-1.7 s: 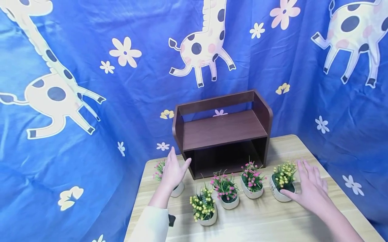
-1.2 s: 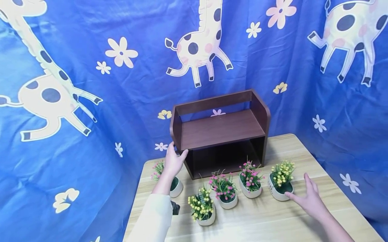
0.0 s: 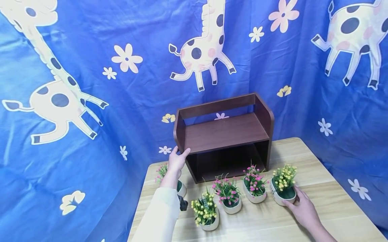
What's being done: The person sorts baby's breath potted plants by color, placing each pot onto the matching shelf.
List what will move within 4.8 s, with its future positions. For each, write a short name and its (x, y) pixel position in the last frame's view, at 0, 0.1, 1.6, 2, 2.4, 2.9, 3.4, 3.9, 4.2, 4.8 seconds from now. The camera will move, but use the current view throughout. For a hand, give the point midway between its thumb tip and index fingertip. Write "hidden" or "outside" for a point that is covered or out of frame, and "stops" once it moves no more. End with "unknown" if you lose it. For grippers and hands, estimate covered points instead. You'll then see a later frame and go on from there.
yellow flower plant in white pot: (284, 187) (284, 187) (277, 166) (270, 157) (264, 150) (259, 139) (256, 132) (254, 129) (252, 126) (250, 123)
right hand: (280, 193) (280, 194) (274, 174) (268, 166) (261, 157) (256, 147) (252, 139) (249, 136) (247, 134) (245, 130)

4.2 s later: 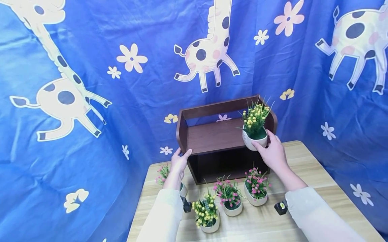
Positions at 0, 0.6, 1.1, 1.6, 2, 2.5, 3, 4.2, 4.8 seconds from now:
yellow flower plant in white pot: (255, 128) (253, 125) (251, 122) stops
right hand: (250, 135) (248, 131) (246, 129) (245, 128) (246, 128) (248, 130) (252, 140) (265, 185) (255, 194)

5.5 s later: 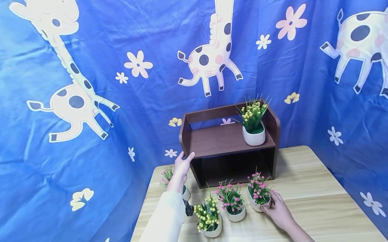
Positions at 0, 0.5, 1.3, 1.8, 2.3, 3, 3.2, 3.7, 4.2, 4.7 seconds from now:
pink flower plant in white pot: (259, 193) (259, 192) (258, 182) (261, 176) (260, 174) (260, 170) (260, 170) (259, 169) (258, 167) (257, 166)
right hand: (256, 199) (255, 198) (255, 189) (259, 183) (258, 181) (256, 178) (257, 177) (256, 174) (253, 171) (253, 171)

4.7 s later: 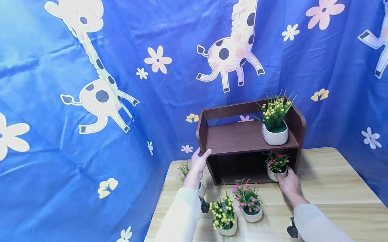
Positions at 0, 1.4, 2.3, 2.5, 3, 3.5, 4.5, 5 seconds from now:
right hand: (272, 170) (252, 210) (246, 210) (246, 209) (247, 209) (249, 207) (251, 205) (251, 205)

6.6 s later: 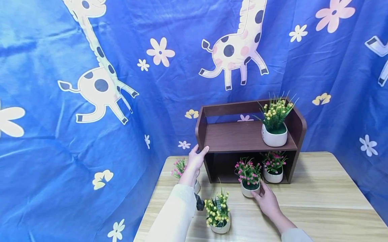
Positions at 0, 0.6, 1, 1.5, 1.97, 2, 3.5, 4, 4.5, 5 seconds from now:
pink flower plant in white pot: (249, 179) (248, 176) (248, 173) (247, 171) (247, 169) stops
right hand: (247, 186) (246, 183) (245, 180) (245, 176) (244, 174) (244, 174) (244, 172) (245, 173) (239, 186) (224, 207)

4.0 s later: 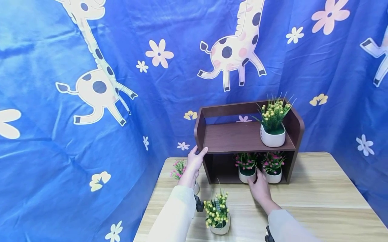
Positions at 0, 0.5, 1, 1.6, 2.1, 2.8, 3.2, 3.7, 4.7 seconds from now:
yellow flower plant in white pot: (217, 214) (217, 214) (217, 214) (217, 214) (217, 214) (218, 215) (220, 215) (224, 207) (226, 192)
right hand: (243, 173) (238, 186) (223, 208) (215, 222) (211, 218) (212, 219) (215, 221) (221, 214) (223, 199)

